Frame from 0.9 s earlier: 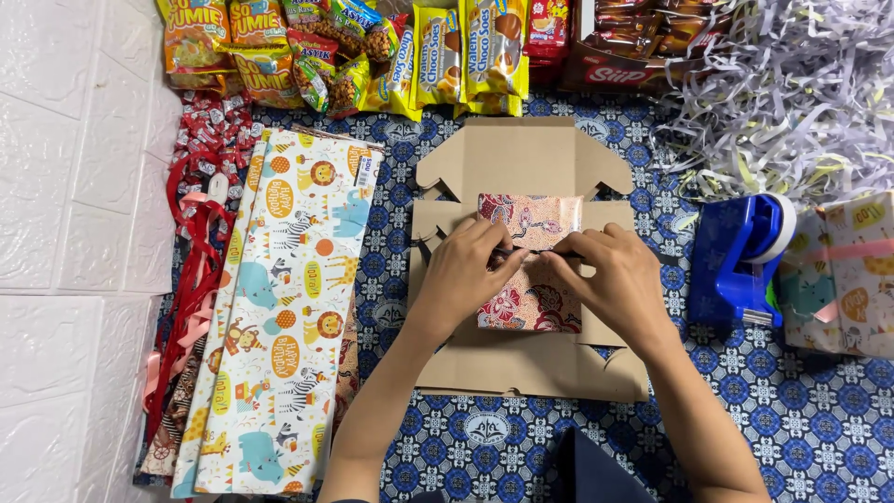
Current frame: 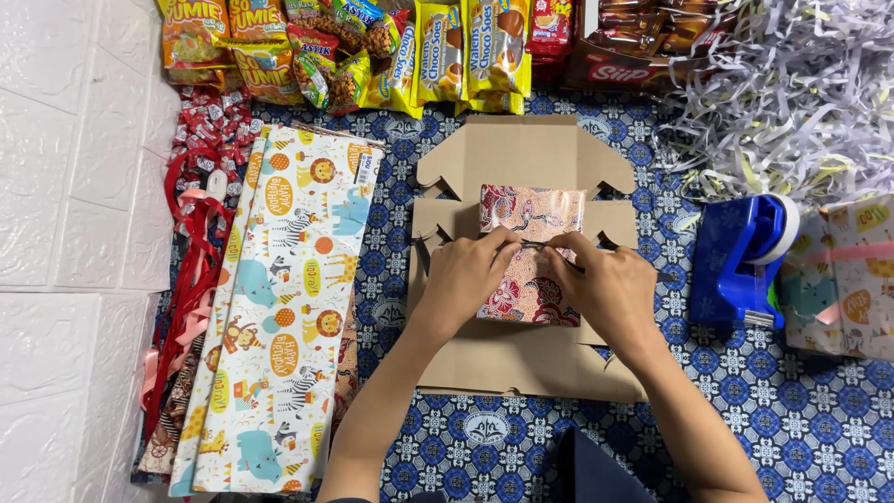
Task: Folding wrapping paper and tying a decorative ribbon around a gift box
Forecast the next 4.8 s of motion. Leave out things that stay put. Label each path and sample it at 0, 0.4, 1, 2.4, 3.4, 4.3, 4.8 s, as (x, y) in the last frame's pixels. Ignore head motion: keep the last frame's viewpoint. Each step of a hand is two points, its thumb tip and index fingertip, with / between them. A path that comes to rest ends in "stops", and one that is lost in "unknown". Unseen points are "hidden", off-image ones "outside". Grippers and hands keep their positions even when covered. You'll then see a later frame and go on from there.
left hand: (513, 247)/(513, 248) (512, 248)/(515, 251) (519, 249)/(507, 256) (521, 251)/(507, 251) (502, 229)/(516, 233) (507, 246)/(541, 241) (508, 249)/(546, 232)
right hand: (552, 256)/(559, 250) (552, 256)/(545, 251) (545, 252)/(556, 261) (533, 256)/(525, 263) (555, 246)/(534, 245) (541, 253)/(531, 245) (537, 252)/(531, 238)

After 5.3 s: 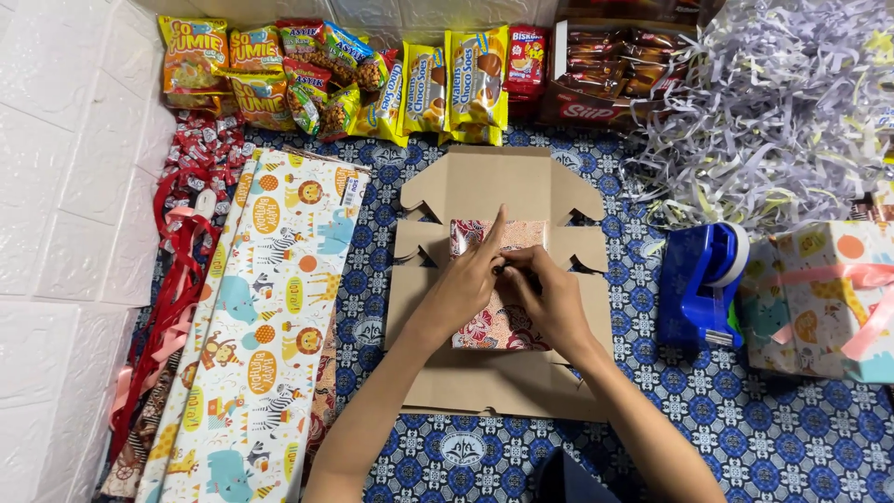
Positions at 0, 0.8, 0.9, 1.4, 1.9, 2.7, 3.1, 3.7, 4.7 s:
gift box in red floral batik paper: (501, 285) (501, 285) (500, 285) (500, 285) (501, 282) (504, 283) (495, 281) (494, 280) (483, 267)
left hand: (487, 271)/(503, 211) (499, 256)/(492, 257) (496, 255)/(489, 254) (497, 260)/(491, 260) (498, 268)/(488, 266) (496, 264)/(488, 267) (462, 259)/(457, 262) (469, 286)/(479, 290) (454, 296)/(426, 250)
right hand: (508, 271)/(506, 256) (513, 269)/(507, 261) (512, 270)/(503, 263) (502, 278)/(497, 269) (506, 268)/(503, 257) (525, 255)/(525, 253) (542, 254)/(543, 261) (518, 295)/(516, 282) (521, 321)/(535, 265)

